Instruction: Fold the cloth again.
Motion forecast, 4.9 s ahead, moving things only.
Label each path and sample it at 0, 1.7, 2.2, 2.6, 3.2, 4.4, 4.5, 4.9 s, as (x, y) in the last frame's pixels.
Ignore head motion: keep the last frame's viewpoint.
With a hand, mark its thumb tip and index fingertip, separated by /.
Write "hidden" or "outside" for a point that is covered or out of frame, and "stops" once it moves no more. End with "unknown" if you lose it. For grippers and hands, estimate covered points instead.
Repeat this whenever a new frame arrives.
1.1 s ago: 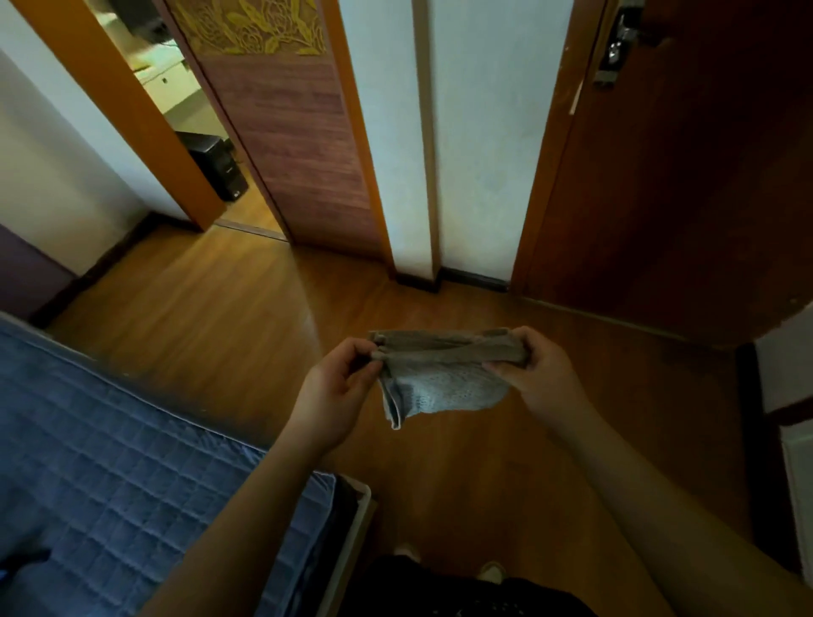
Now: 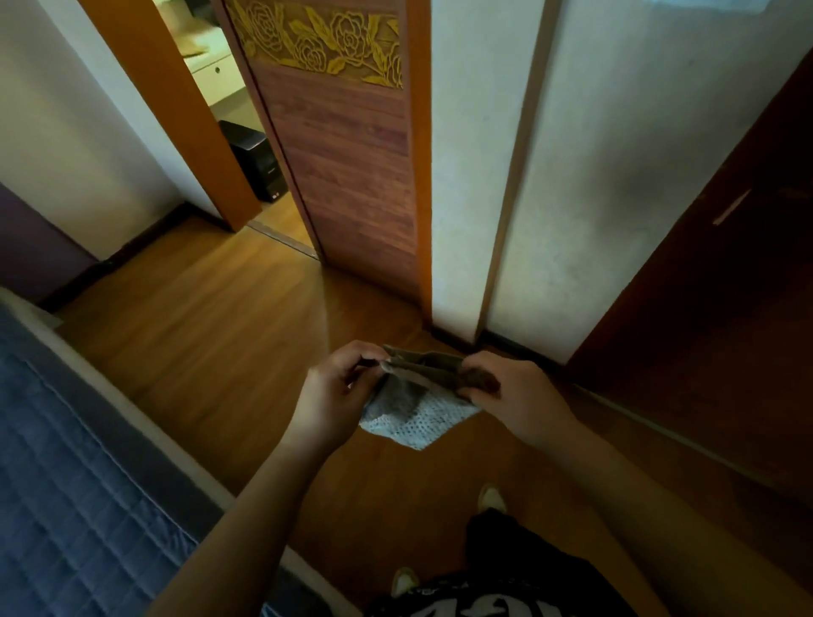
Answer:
gray cloth: (420, 397) (204, 296) (211, 207) (183, 184) (68, 174) (29, 154) (23, 157) outside
left hand: (379, 366)/(392, 359) (152, 304)/(150, 289) (166, 211)/(170, 210) (153, 207)/(139, 182) (37, 166)/(47, 164) outside outside outside
right hand: (463, 388)/(454, 370) (240, 258)/(250, 262) (239, 192)/(230, 172) (189, 155)/(187, 153) (103, 159)/(108, 174) (68, 147)/(64, 167) (59, 157)/(61, 174) (22, 157)/(31, 176)

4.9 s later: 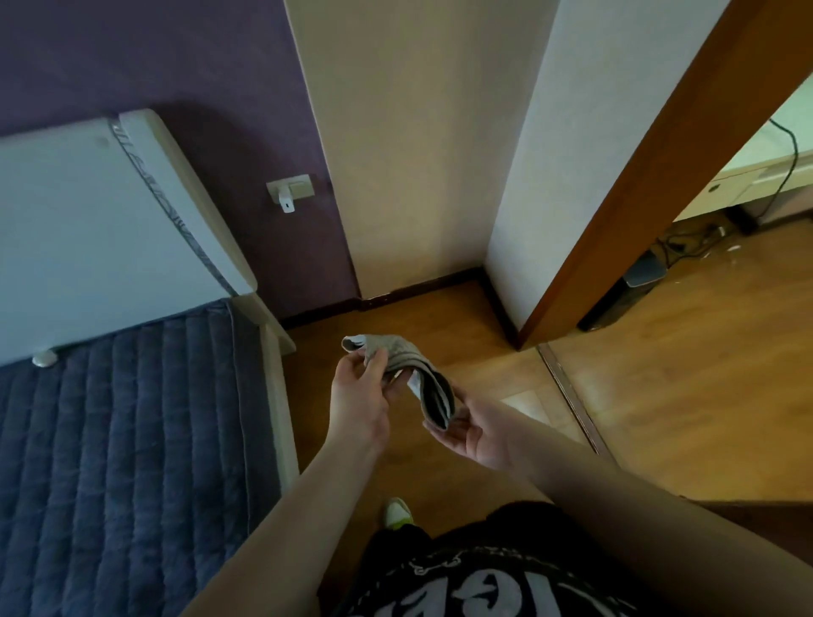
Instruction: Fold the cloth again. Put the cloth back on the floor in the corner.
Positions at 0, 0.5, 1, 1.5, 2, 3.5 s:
gray cloth: (409, 364) (457, 303) (505, 290) (482, 264) (476, 246) (463, 308)
left hand: (381, 352)/(375, 345) (432, 287)/(427, 285) (472, 272)/(470, 284) (455, 260)/(447, 265) (453, 244)/(451, 245) (454, 315)/(450, 305)
right hand: (440, 384)/(429, 414) (489, 320)/(470, 338) (538, 288)/(537, 297) (513, 265)/(515, 261) (503, 251)/(508, 252) (472, 311)/(473, 303)

